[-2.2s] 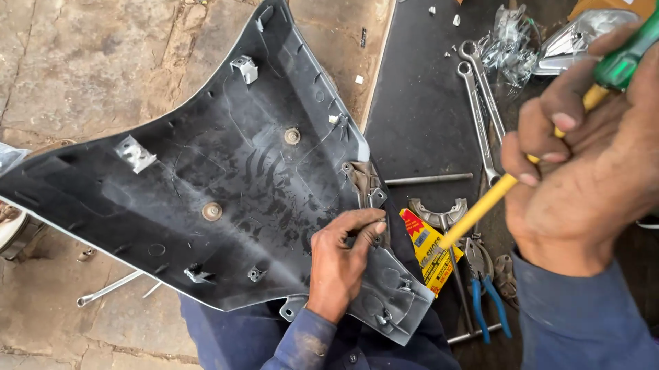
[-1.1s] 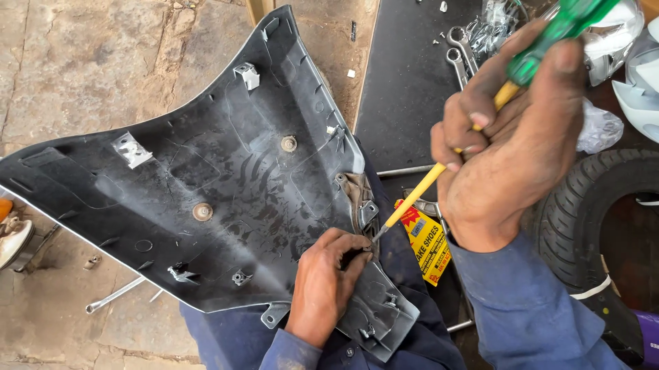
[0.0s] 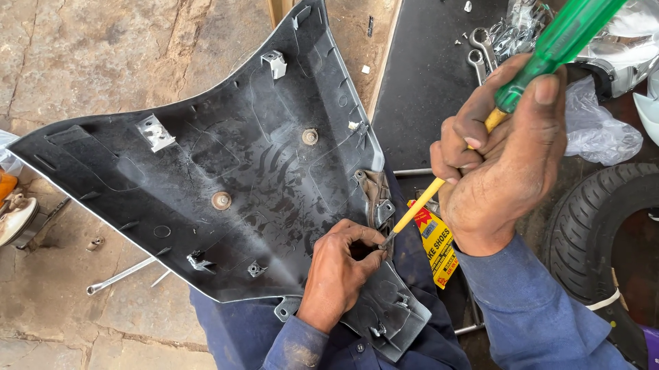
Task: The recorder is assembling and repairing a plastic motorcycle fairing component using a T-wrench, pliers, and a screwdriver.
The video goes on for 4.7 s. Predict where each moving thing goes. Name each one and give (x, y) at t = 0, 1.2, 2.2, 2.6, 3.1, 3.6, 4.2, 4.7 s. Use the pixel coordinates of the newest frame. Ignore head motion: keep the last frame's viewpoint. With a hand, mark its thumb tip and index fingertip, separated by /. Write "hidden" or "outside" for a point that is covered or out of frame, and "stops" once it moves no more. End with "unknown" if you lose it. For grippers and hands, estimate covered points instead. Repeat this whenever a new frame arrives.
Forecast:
black plastic motorcycle fairing panel: (257, 182) (255, 187) (256, 178) (255, 177) (265, 177) stops
screwdriver with green handle and yellow shaft: (492, 121) (498, 174) (539, 178) (503, 201) (503, 217) (503, 226) (506, 209) (503, 198)
left hand: (385, 255)/(381, 242) (382, 253)/(387, 242) (361, 244)/(381, 237) (364, 243)/(379, 241) (361, 229)/(372, 216) (371, 222)/(375, 213) (361, 212)/(366, 210) (364, 216)/(367, 210)
right hand: (557, 83)/(491, 87) (498, 182)/(535, 123) unknown

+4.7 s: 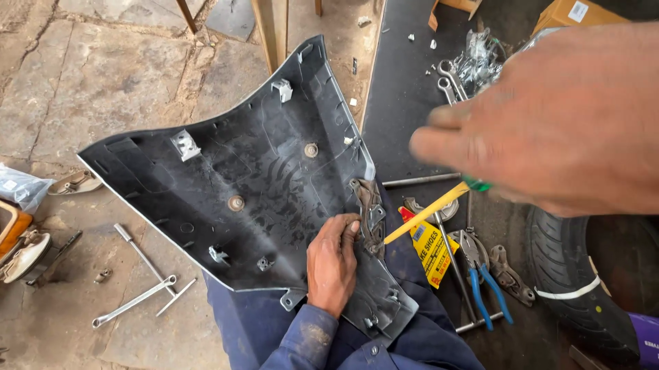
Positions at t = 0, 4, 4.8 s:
black plastic motorcycle fairing panel: (269, 190) (354, 133) (355, 131)
screwdriver with green handle and yellow shaft: (460, 190) (472, 203) (454, 210)
left hand: (354, 224)/(356, 220) (276, 205)/(287, 180) (261, 189)/(274, 169)
right hand: (519, 190)/(475, 150) (543, 220)/(505, 188) (504, 238)/(472, 211)

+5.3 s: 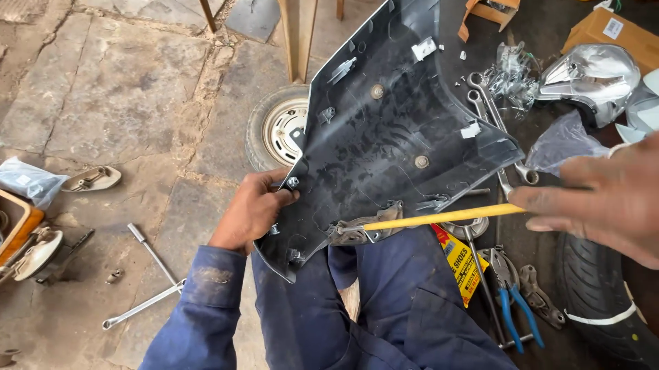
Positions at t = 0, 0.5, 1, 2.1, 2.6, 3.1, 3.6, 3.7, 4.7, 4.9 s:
screwdriver with green handle and yellow shaft: (489, 211) (492, 212) (494, 211) (501, 214) (531, 228) (508, 225) (512, 232) (525, 251) (515, 223) (514, 237)
left hand: (295, 197)/(305, 176) (294, 196)/(308, 175) (297, 199)/(307, 174) (300, 203)/(312, 175) (302, 201)/(311, 173) (295, 200)/(309, 175) (301, 199)/(314, 175) stops
right hand: (554, 231)/(515, 199) (571, 239)/(519, 201) (565, 236)/(536, 200) (587, 229)/(549, 210) (587, 240)/(587, 219) (574, 243)/(573, 214) (573, 245)/(565, 237) (571, 280)/(575, 261) (583, 246)/(568, 219) (571, 256)/(566, 250)

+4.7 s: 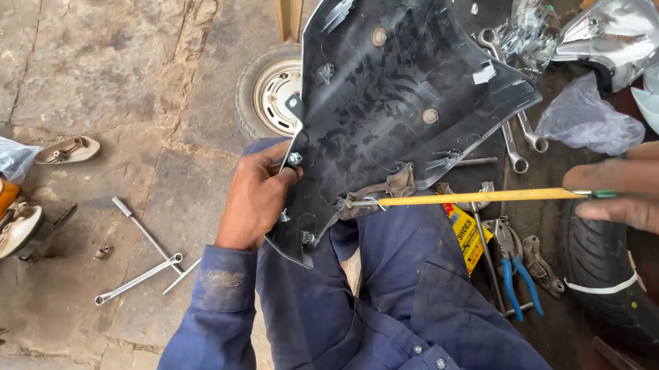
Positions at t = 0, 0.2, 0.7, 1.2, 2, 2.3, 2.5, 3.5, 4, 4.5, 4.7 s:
black plastic motorcycle fairing panel: (390, 94) (387, 94) (390, 98) (377, 99) (290, 163) (295, 166) (298, 168) (319, 181) (318, 179) (322, 174) (325, 177)
screwdriver with green handle and yellow shaft: (527, 194) (525, 210) (524, 209) (498, 203) (541, 204) (488, 260) (444, 257) (463, 279) stops
small metal screw: hidden hidden hidden hidden hidden hidden hidden hidden (434, 183) (415, 192) (409, 194)
left hand: (294, 175)/(307, 147) (290, 176)/(305, 146) (292, 178)/(306, 149) (284, 180)/(295, 155) (274, 279)/(258, 255) unknown
right hand: (588, 213)/(573, 184) (575, 224)/(570, 216) (565, 212)/(566, 206) (577, 210)/(527, 193) (594, 244)/(585, 236) (485, 297)/(492, 292) (453, 281)/(460, 278) (505, 197)/(509, 192) (442, 191)/(440, 177) (423, 199)/(422, 184) (421, 201)/(416, 188)

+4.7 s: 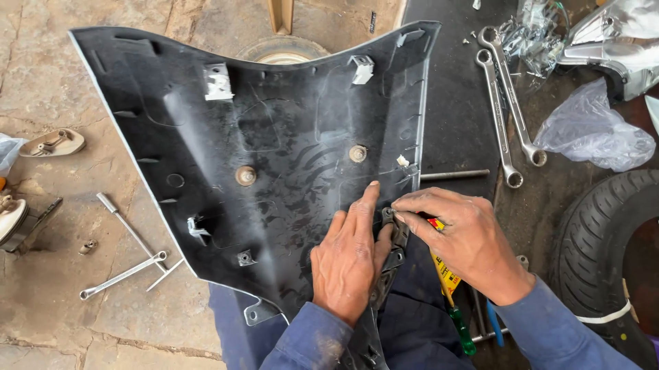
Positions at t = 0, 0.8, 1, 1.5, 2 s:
left hand: (388, 231)/(369, 181) (390, 232)/(371, 183) (391, 233)/(377, 188) (395, 225)/(391, 208) (397, 222)/(393, 208)
right hand: (403, 219)/(399, 204) (399, 218)/(396, 207) (397, 217)/(397, 208) (421, 210)/(421, 203) (469, 331)/(470, 302)

